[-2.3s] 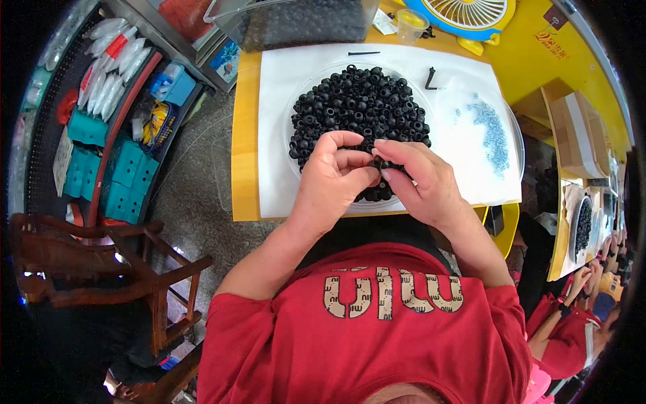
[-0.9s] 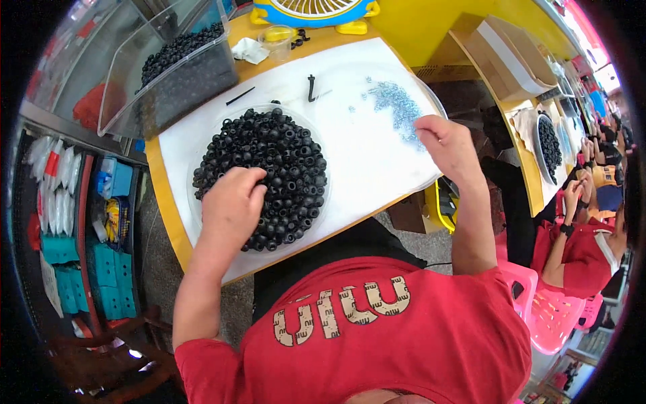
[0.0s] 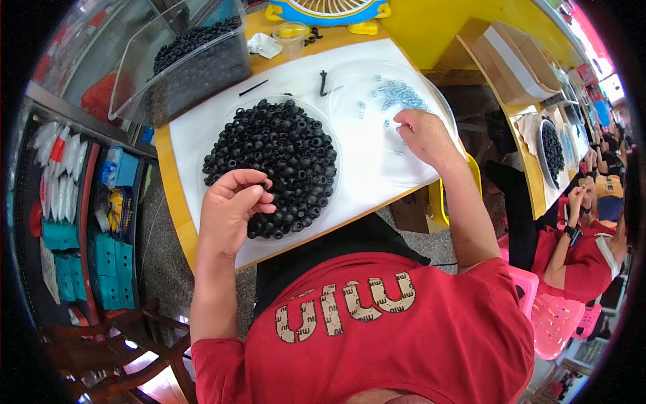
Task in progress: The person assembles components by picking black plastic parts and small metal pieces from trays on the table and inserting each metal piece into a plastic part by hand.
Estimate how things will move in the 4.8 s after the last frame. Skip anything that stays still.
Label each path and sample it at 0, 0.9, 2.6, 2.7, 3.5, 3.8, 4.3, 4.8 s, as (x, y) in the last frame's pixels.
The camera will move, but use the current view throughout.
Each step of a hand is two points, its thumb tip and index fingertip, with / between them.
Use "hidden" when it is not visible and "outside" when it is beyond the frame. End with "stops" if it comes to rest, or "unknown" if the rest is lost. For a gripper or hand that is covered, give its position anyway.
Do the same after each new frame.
black plastic bead: hidden hidden (283, 183) (284, 184) (220, 181) (199, 200) (224, 209) (231, 208)
left hand: (262, 181)/(265, 173) (279, 183)/(279, 175) (277, 182)/(280, 170) (278, 182)/(281, 170) (216, 182)/(221, 167) (192, 203)/(192, 187) (218, 210)/(217, 197) unknown
right hand: (410, 125)/(404, 120) (383, 133)/(376, 127) (308, 177)/(303, 171) (308, 177)/(303, 170) (316, 156)/(304, 142) (308, 179)/(298, 175) (313, 172)/(298, 166) (305, 176)/(300, 173)

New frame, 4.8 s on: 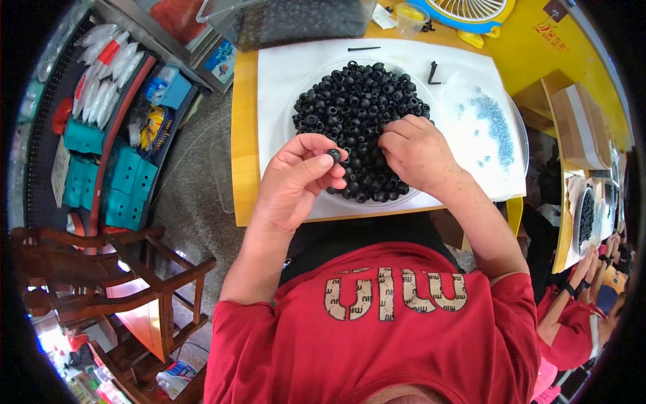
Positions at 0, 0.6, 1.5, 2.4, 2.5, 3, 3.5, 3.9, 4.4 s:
black plastic bead: (322, 154) (330, 156) (324, 159) (385, 156) (387, 157) (388, 160) (392, 159) hidden hidden
right hand: (396, 150)/(393, 146) (396, 149)/(387, 142) (388, 141)/(382, 135) (401, 151)/(398, 144) (402, 152)/(399, 144) (404, 156)/(401, 146) (404, 166)/(405, 146) (437, 152)/(439, 122) (521, 145)/(519, 136)

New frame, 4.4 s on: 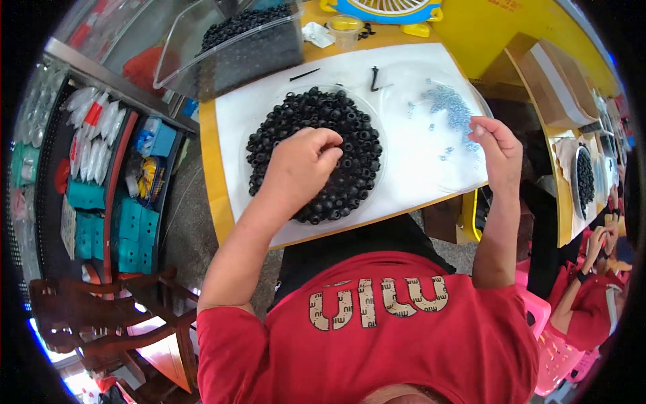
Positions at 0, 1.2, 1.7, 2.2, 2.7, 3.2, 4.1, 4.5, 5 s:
black plastic bead: hidden (324, 175) (320, 183) (310, 180) (294, 179) (303, 184) (334, 181) (338, 191) (340, 197)
small bluish insert: hidden hidden hidden hidden hidden hidden (354, 167) (337, 185) (337, 192)
left hand: (338, 149)/(336, 137) (324, 175)/(321, 157) (321, 182)/(316, 166) (308, 181)/(304, 164) (294, 179)/(297, 164) (303, 185)/(305, 170) (334, 182)/(331, 165) (340, 193)/(333, 172) (338, 191)/(340, 183)
right hand: (478, 127)/(474, 118) (349, 172)/(343, 161) (335, 178)/(330, 174) (328, 179)/(324, 170) (417, 121)/(420, 116) (419, 113)/(421, 108) (373, 163)/(364, 159) (360, 183)/(350, 178) (357, 193)/(347, 184)

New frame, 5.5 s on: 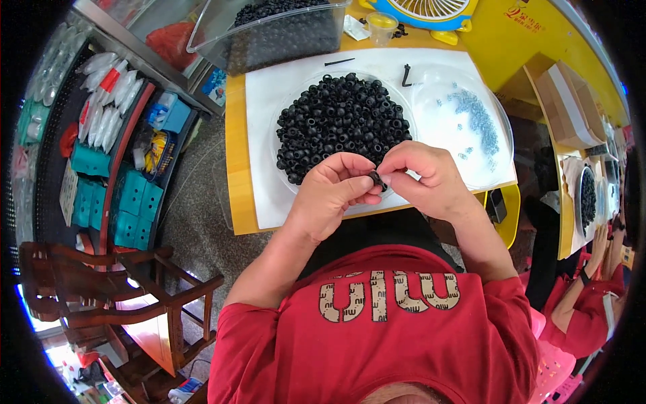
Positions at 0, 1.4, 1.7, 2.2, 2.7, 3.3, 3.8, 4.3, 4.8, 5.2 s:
black plastic bead: (374, 179) (332, 182) (360, 171) (374, 179) (370, 183) (373, 187) (372, 191) (373, 184) (373, 188) (368, 183)
left hand: (370, 175)/(372, 162) (330, 180)/(329, 173) (357, 167)/(355, 159) (371, 176)/(373, 167) (373, 187)/(366, 162) (374, 192)/(364, 161) (376, 194)/(366, 166) (371, 186)/(357, 159) (374, 188)/(359, 163) (367, 181)/(357, 155)
right hand: (394, 172)/(392, 167) (386, 142)/(379, 138) (368, 161)/(365, 154) (384, 171)/(379, 160) (393, 174)/(385, 169) (389, 177)/(385, 169) (388, 182)/(385, 178) (384, 192)/(377, 170) (384, 193)/(380, 181) (379, 188)/(373, 169)

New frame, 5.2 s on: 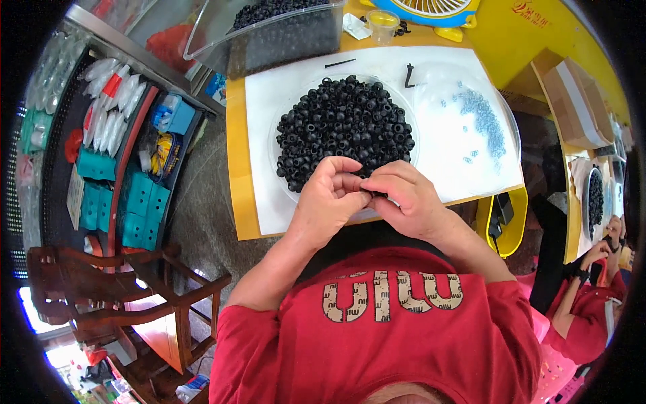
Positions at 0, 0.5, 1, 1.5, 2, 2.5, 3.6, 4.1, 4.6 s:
black plastic bead: hidden hidden hidden (346, 164) (350, 164) (379, 176) (337, 193) (342, 185) (365, 184)
left hand: (366, 189)/(357, 162) (322, 79)/(323, 68) (347, 153)/(353, 143) (344, 165)/(348, 149) (349, 162)/(353, 151) (377, 176)/(377, 158) (334, 191)/(338, 176) (342, 186)/(342, 175) (365, 185)/(361, 171)
right hand: (379, 196)/(371, 178) (502, 145)/(500, 133) (499, 156)/(497, 148) (486, 132)/(483, 128) (492, 134)/(486, 127) (402, 171)/(393, 164) (401, 133)/(398, 127) (376, 144)/(367, 133) (386, 174)/(381, 168)

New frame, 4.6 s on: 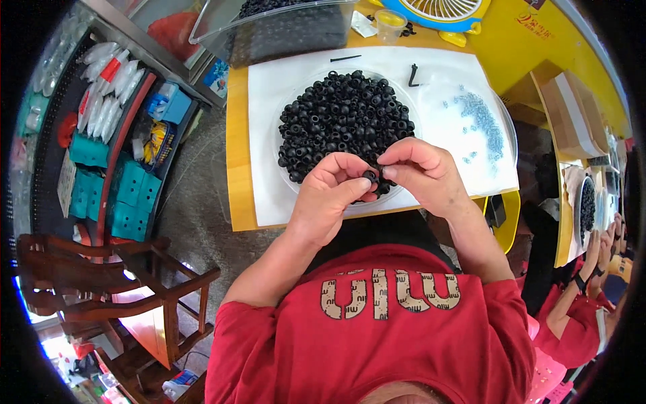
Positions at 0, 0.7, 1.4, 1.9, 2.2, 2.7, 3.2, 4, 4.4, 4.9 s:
left hand: (369, 178)/(366, 164) (377, 178)/(367, 159) (377, 170)/(370, 158) (288, 35)/(291, 29) (338, 131)/(342, 120) (353, 155)/(357, 143) (349, 159)/(354, 148) (337, 154)/(341, 146) (370, 157)/(373, 145) (367, 157)/(373, 142)
right hand: (391, 168)/(386, 162) (393, 184)/(392, 165) (392, 180)/(391, 161) (504, 149)/(502, 143) (484, 149)/(481, 143) (472, 152)/(471, 147) (492, 143)/(486, 133) (474, 143)/(473, 138) (484, 136)/(484, 133) (465, 152)/(462, 140)

